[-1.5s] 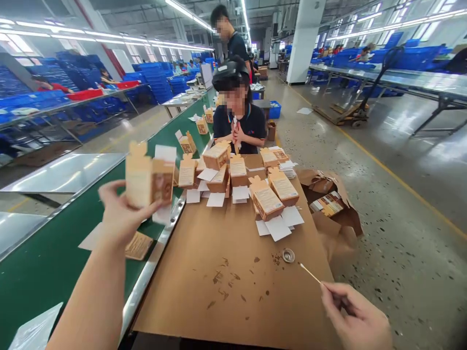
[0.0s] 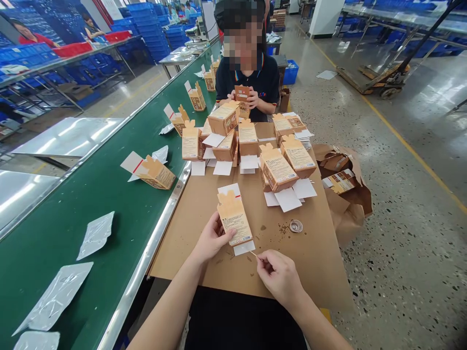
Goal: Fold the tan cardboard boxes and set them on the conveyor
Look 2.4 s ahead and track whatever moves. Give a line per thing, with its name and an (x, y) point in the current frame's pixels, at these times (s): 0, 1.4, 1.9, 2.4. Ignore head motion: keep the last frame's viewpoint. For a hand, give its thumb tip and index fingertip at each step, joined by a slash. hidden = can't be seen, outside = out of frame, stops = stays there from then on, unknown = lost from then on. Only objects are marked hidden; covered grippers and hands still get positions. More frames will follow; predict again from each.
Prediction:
wooden cotton swab: (257, 257) hidden hidden (304, 233)
tan cardboard box: (235, 218) (94, 227) stops
tan cardboard box: (191, 142) (191, 142) (194, 145) (194, 209)

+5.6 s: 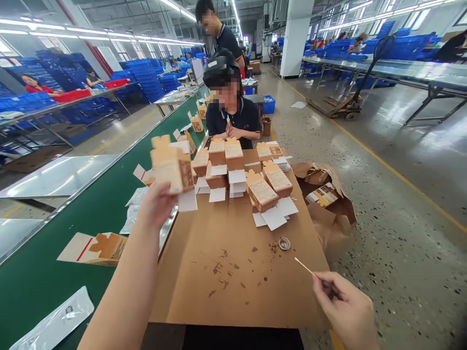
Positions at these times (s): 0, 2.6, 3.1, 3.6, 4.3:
wooden cotton swab: (305, 267) hidden hidden hidden (292, 250)
tan cardboard box: hidden (88, 285) (156, 174) stops
tan cardboard box: hidden (197, 154) (197, 154) (161, 157) (210, 240)

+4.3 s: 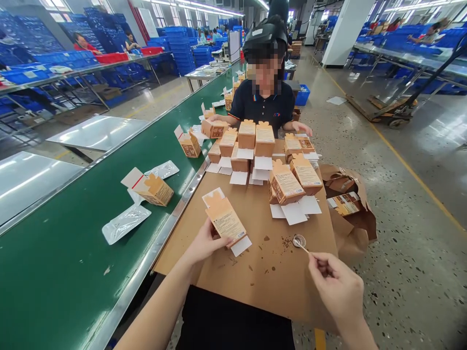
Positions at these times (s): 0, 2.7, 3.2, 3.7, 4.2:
wooden cotton swab: (304, 249) hidden (306, 247) (304, 248) (249, 265)
tan cardboard box: (225, 219) (134, 206) stops
tan cardboard box: (247, 134) (245, 135) (201, 197) (229, 225) (232, 225)
left hand: (232, 236)/(224, 220) (249, 122)/(242, 123) (207, 207)/(206, 196) (234, 236)/(228, 225) (236, 239)/(229, 227)

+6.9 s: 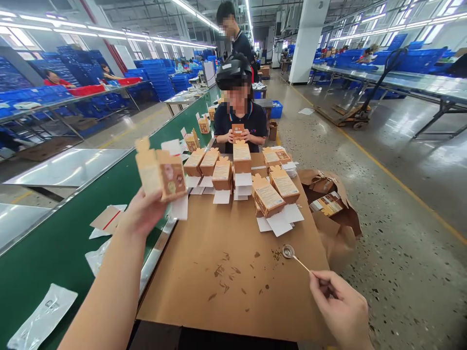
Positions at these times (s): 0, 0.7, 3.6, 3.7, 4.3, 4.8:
wooden cotton swab: (301, 263) (269, 280) hidden (306, 260) (296, 256) (242, 284)
tan cardboard box: (162, 174) (222, 246) (108, 239) stops
tan cardboard box: hidden hidden (182, 268) (190, 277) (202, 258) (210, 250)
left hand: (167, 183)/(168, 176) (231, 260)/(222, 245) (158, 286)/(185, 248) (154, 306)/(195, 263) (198, 262)/(211, 249) (225, 254)/(216, 241)
right hand: (312, 274)/(309, 281) (281, 284)/(276, 293) unknown

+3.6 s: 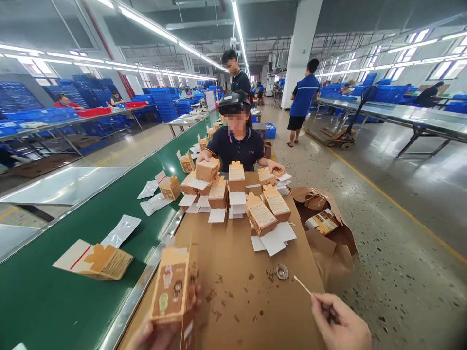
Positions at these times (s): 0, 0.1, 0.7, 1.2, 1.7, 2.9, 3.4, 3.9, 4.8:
wooden cotton swab: hidden (300, 281) (291, 277) (236, 311) (255, 317) hidden hidden hidden (254, 312)
tan cardboard box: (174, 290) (181, 301) (195, 278) (203, 268) (203, 282) (68, 291) stops
tan cardboard box: hidden hidden hidden hidden hidden (204, 172) (202, 173) (193, 231) (219, 266)
left hand: (145, 314)/(177, 271) (138, 340)/(186, 288) (189, 286)/(204, 271) (218, 276)/(210, 263) (225, 301)/(210, 275) (88, 322)/outside (214, 177)/(211, 185) (198, 249)/(200, 234) (217, 280)/(216, 261)

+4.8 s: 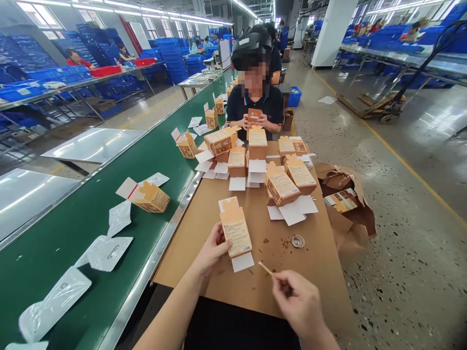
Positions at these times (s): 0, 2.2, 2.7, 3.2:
wooden cotton swab: (266, 269) hidden hidden (302, 263)
tan cardboard box: (236, 228) (129, 222) stops
tan cardboard box: (236, 161) (236, 161) (221, 160) (212, 222)
left hand: (233, 240)/(231, 224) (148, 244)/(111, 251) (220, 170)/(211, 165) (212, 233)/(213, 218)

